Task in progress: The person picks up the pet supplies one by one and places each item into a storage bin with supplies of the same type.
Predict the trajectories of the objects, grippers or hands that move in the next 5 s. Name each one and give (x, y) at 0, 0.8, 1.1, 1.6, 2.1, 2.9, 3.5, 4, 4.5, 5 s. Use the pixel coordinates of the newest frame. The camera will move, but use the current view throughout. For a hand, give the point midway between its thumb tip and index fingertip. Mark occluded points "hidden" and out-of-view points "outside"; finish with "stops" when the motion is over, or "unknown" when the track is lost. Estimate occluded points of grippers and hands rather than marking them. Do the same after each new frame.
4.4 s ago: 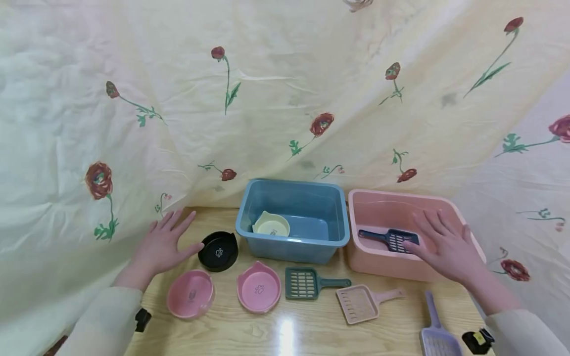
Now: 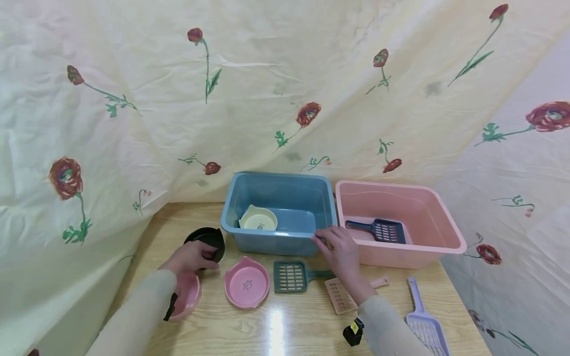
black pet bowl: (205, 245) (205, 245) (205, 245) (204, 247) (204, 247) (197, 240) (180, 216) (190, 191) (232, 184) (267, 195)
left hand: (227, 259) (204, 230) (205, 232) (202, 238) (201, 238) (192, 230) (177, 202) (187, 173) (230, 164) (267, 175)

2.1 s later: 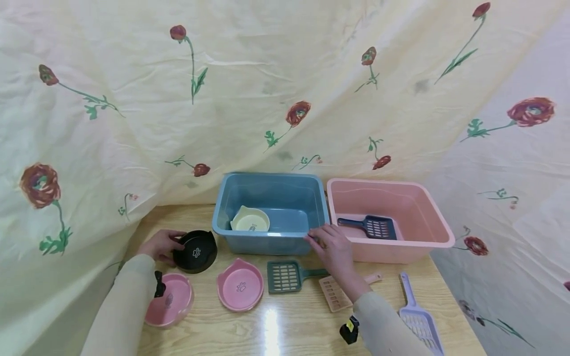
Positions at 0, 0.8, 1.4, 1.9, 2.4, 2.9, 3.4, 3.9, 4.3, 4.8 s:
black pet bowl: (195, 251) (187, 243) (169, 220) (178, 194) (222, 185) (258, 196) (280, 204) (289, 214) (293, 216) (294, 218)
left hand: (192, 242) (182, 234) (165, 206) (175, 176) (220, 165) (258, 175) (281, 184) (292, 196) (297, 199) (300, 201)

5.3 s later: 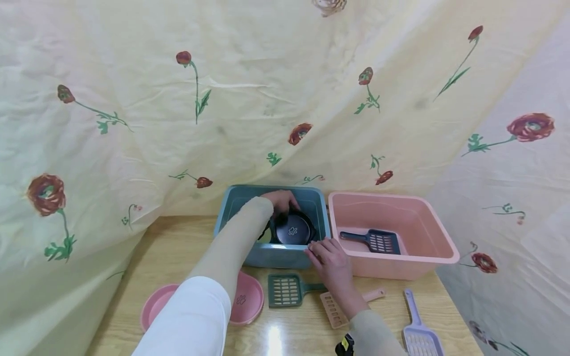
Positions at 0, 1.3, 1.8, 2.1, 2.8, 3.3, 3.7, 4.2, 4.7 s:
pink pet bowl: (159, 302) (159, 302) (159, 302) (159, 302) (159, 302) (159, 302) (163, 313) (162, 314) (165, 319)
left hand: (302, 213) (302, 207) (270, 194) (239, 207) (193, 260) (184, 282) (188, 293) (184, 294) (180, 295)

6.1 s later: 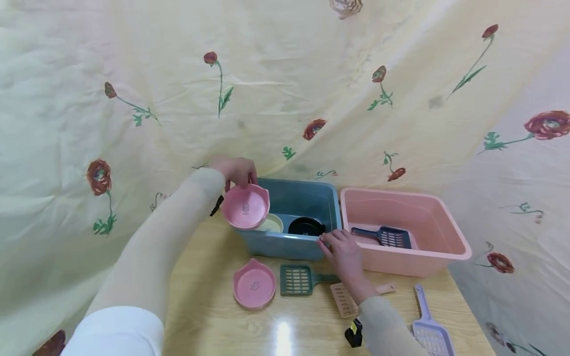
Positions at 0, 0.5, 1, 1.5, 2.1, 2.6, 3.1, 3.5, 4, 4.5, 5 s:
pink pet bowl: (246, 207) (261, 207) (266, 218) stops
left hand: (259, 187) (275, 191) (279, 204) (278, 209) (280, 205) (275, 197) (247, 207) (226, 236) (238, 260) (249, 269) (253, 270)

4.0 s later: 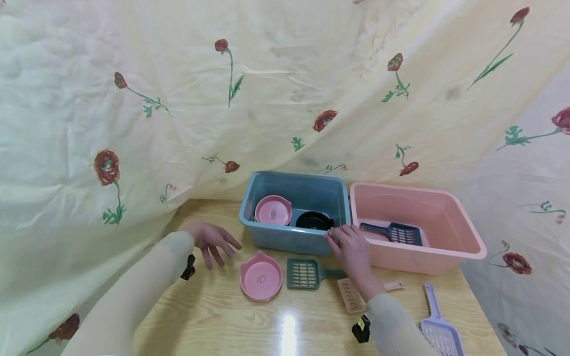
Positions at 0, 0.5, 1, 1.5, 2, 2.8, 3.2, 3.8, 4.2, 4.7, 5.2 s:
pink pet bowl: (261, 277) (261, 277) (261, 277) (262, 276) (263, 276) (246, 269) (242, 253) (265, 207) (291, 192) (310, 198) (314, 211)
left hand: (246, 252) (257, 261) (260, 263) (262, 264) (263, 265) (248, 258) (244, 241) (267, 191) (292, 176) (312, 184) (317, 197)

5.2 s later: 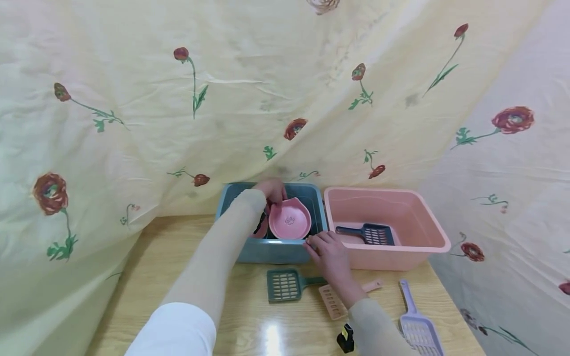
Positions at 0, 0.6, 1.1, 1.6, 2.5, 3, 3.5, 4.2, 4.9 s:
left hand: (292, 204) (296, 214) (296, 216) (295, 217) (288, 197) (264, 199) (246, 214) (243, 239) (243, 241)

